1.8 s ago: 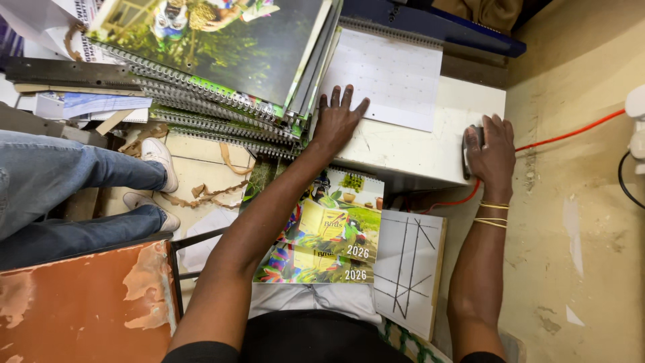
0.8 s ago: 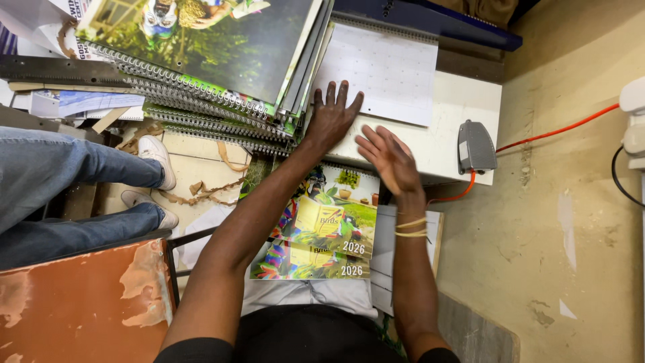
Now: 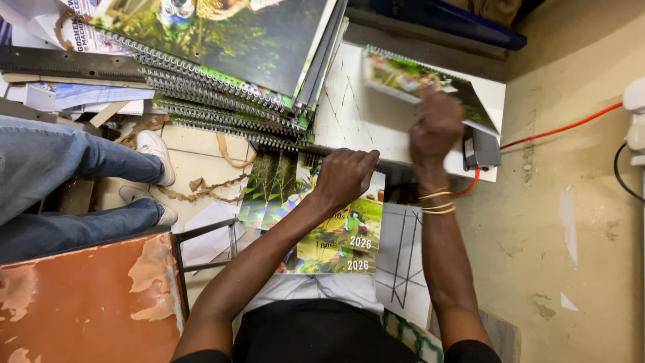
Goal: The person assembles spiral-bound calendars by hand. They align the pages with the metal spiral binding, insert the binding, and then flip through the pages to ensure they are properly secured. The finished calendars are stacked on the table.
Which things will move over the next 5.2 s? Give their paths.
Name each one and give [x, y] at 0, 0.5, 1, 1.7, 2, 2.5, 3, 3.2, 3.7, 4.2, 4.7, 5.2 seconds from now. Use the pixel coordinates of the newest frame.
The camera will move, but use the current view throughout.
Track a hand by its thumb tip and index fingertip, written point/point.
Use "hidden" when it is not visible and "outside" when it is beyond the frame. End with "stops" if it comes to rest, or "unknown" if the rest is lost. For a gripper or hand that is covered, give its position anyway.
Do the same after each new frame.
spiral-bound 2026 calendar: [428, 89] [388, 65] [387, 69] [386, 71] [388, 70] [386, 72] [400, 81] [440, 125] [464, 195] [456, 195] [426, 192] [422, 190]
left hand: [370, 163]/[376, 157] [362, 102]/[365, 96] [354, 104]/[354, 104] [356, 105]/[358, 106] [356, 106]/[357, 108] [359, 105]/[357, 104] [374, 123]/[382, 117] [374, 115]/[347, 77] [411, 191]/[412, 174] [401, 198]/[407, 168] [438, 188]/[436, 169] [423, 178]/[425, 165]
right hand: [430, 99]/[422, 97] [370, 98]/[366, 90] [388, 111]/[386, 105] [480, 122]/[479, 115] [481, 123]/[481, 114] [463, 130]/[459, 129] [397, 113]/[408, 118] [424, 172]/[426, 183] [422, 208]/[423, 202] [417, 207]/[420, 201] [394, 220]/[401, 193] [392, 220]/[400, 196]

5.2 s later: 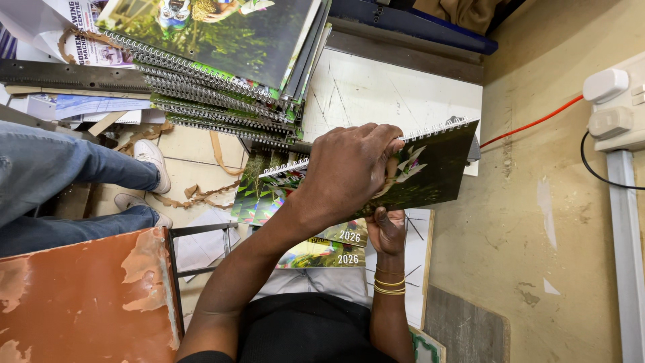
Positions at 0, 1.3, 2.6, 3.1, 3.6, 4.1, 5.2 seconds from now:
spiral-bound 2026 calendar: [403, 169] [398, 135] [386, 170] [368, 152] [364, 144] [364, 143] [363, 137]
left hand: [397, 145]/[399, 136] [393, 155]/[405, 129] [355, 154]/[360, 151] [332, 134]/[337, 130] [334, 162]/[330, 156] [328, 161]/[326, 155] [341, 154]/[340, 146]
right hand: [379, 206]/[386, 183] [423, 168]/[415, 134] [336, 192]/[335, 168] [332, 225]/[346, 176] [415, 152]/[398, 112] [348, 167]/[343, 147] [368, 178]/[369, 169]

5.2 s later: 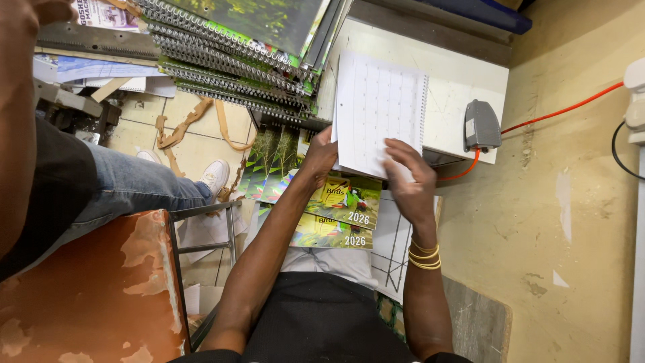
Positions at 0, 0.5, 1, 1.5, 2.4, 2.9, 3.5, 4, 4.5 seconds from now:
spiral-bound 2026 calendar: [380, 116] [382, 103] [382, 104] [398, 120] [394, 77] [392, 82] [372, 82] [367, 89] [376, 79]
left hand: [355, 134]/[353, 125] [354, 135]/[358, 123] [353, 136]/[358, 121] [338, 130]/[335, 127] [366, 139]/[363, 112] [367, 135]/[362, 111] [351, 130]/[349, 109] [351, 122]/[350, 108] [356, 128]/[353, 110]
right hand: [384, 160]/[385, 150] [349, 171]/[354, 143] [354, 171]/[353, 148] [483, 171]/[472, 173] [368, 151]/[374, 134] [360, 174]/[371, 140] [365, 165]/[360, 142] [382, 159]/[373, 149] [355, 148]/[367, 135]

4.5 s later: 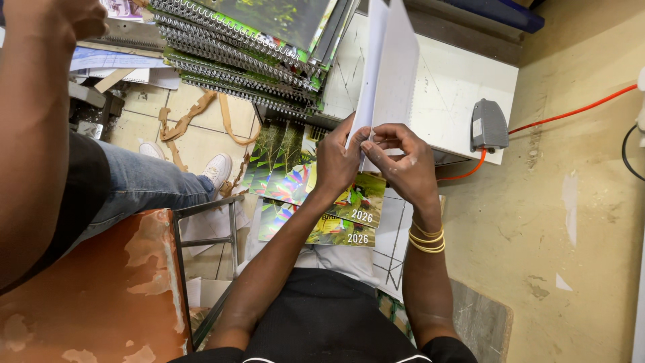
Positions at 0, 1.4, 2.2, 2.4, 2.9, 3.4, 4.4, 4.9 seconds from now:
spiral-bound 2026 calendar: [387, 76] [494, 146] [469, 181] [437, 152] [413, 153] [394, 130] [324, 183] [302, 174]
left hand: [366, 125]/[362, 107] [379, 168]/[390, 135] [366, 194]/[385, 185] [350, 176]/[353, 179] [329, 166]/[335, 157] [330, 163]/[338, 157] [302, 140]/[306, 134] [309, 58]/[299, 33]
right hand: [364, 145]/[376, 133] [511, 212]/[489, 171] [503, 270]/[472, 205] [396, 273]/[371, 266] [502, 265]/[460, 214] [426, 214]/[490, 201] [338, 226]/[330, 231] [319, 228]/[307, 227]

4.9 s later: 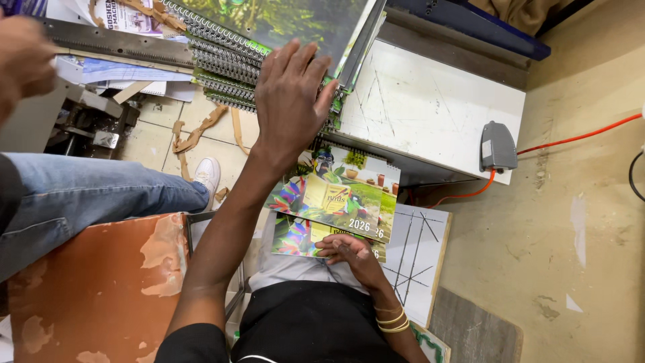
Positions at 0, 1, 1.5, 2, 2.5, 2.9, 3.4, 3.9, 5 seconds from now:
stack of spiral-bound calendars: [282, 35] [282, 35] [281, 36] [279, 25] [278, 24] stops
left hand: [336, 82]/[328, 60] [156, 40]/[139, 30] [234, 82]/[234, 106] [246, 76]/[230, 107] [233, 76]/[216, 101] [234, 75]/[218, 99] [233, 76]/[218, 99] [198, 63]/[197, 86] [203, 64]/[197, 65]
right hand: [336, 242]/[323, 240] [361, 168]/[348, 158] [378, 21]/[356, 16] outside [381, 23]/[364, 16] [378, 31]/[364, 24] [380, 32]/[368, 25] [383, 38]/[373, 30] [361, 71]/[360, 61]

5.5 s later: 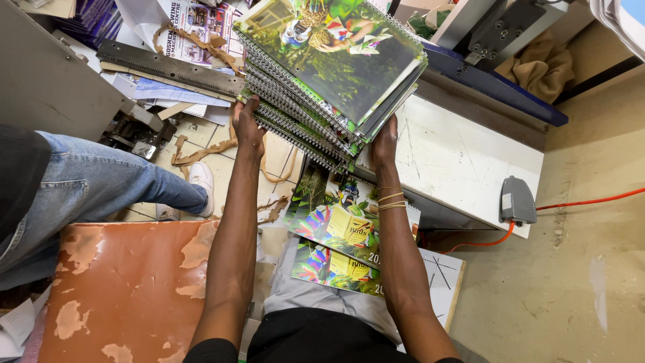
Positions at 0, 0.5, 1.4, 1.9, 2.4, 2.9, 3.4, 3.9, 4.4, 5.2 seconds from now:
left hand: [256, 100]/[250, 100] [255, 100]/[251, 99] [257, 99]/[253, 102] [257, 101]/[252, 102] [257, 100]/[252, 103] [256, 100]/[250, 103] [254, 97]/[250, 102] [254, 97]/[249, 102] [254, 97]/[249, 103] [239, 90]/[227, 78]

